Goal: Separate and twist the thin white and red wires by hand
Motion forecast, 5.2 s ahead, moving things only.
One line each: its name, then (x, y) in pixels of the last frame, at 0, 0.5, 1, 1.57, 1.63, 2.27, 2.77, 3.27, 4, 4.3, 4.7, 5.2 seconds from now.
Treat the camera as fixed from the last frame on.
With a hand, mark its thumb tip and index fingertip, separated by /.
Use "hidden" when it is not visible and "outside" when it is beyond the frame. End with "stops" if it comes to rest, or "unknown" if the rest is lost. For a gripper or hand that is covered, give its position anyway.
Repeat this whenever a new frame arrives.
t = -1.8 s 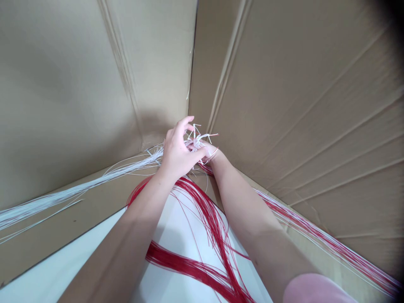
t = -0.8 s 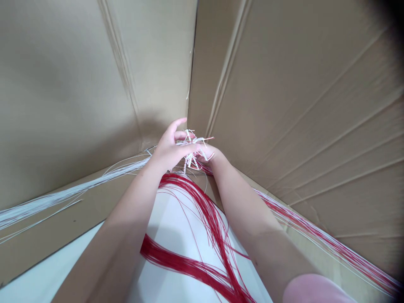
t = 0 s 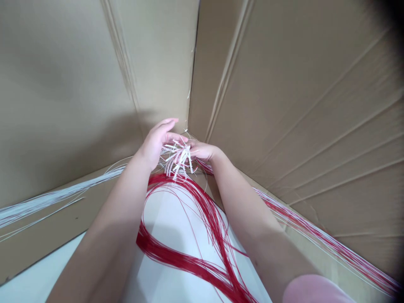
red and white wire bundle: (297, 222) (294, 224) (294, 223) (290, 221) (290, 221) (291, 223) (300, 223) (298, 222) (304, 226) (312, 229) (308, 225) (271, 199)
left hand: (179, 124)/(182, 122) (173, 146)/(173, 150) (176, 145)/(174, 142) (172, 139)/(173, 141) (171, 138)/(172, 140) (166, 142)/(163, 142) (158, 138)/(156, 139) (160, 158)/(157, 155) (149, 162)/(147, 156) (141, 175)/(143, 167) (135, 226)/(147, 217) (145, 253)/(148, 223)
right hand: (179, 158)/(179, 158) (178, 152)/(182, 154) (181, 142)/(177, 144) (185, 137)/(176, 124) (186, 138)/(177, 124) (187, 138)/(181, 139) (199, 127)/(201, 131) (197, 127)/(197, 134) (193, 141)/(197, 142) (193, 147)/(197, 143) (193, 151)/(196, 147) unknown

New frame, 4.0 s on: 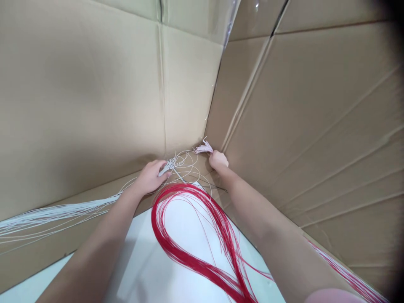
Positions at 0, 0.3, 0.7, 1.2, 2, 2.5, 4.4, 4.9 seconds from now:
red and white wire bundle: (322, 254) (330, 259) (326, 253) (285, 220) (285, 220) (283, 221) outside outside
left hand: (170, 172)/(168, 166) (165, 182)/(166, 176) (162, 224)/(170, 218) (166, 251)/(167, 225) (180, 255)/(176, 221) (181, 259)/(177, 226) (178, 256)/(178, 227) (159, 235)/(157, 217)
right hand: (207, 155)/(211, 156) (207, 161)/(211, 157) (207, 164)/(210, 161) unknown

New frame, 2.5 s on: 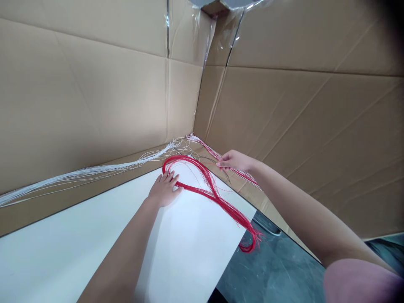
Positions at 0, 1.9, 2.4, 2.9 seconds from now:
red and white wire bundle: (245, 176) (261, 187) stops
left hand: (183, 189)/(179, 176) (181, 190)/(179, 177) (169, 176)/(167, 168) (162, 163)/(160, 158)

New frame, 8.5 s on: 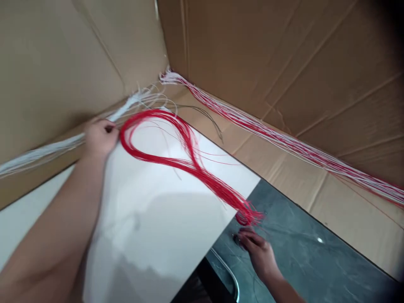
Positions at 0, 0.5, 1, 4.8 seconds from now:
left hand: (119, 124)/(115, 123) (120, 119)/(118, 116) (21, 75)/(34, 87) unknown

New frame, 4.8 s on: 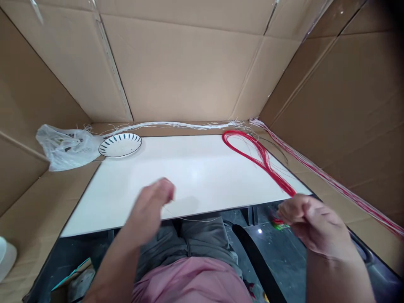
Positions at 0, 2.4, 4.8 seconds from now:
single thin white wire: (199, 220) (182, 243) (127, 238)
left hand: (163, 180)/(164, 201) (121, 159)/(99, 156) (213, 218)/(205, 236)
right hand: (292, 202)/(289, 216) (217, 201)/(208, 197) (295, 215)/(300, 211)

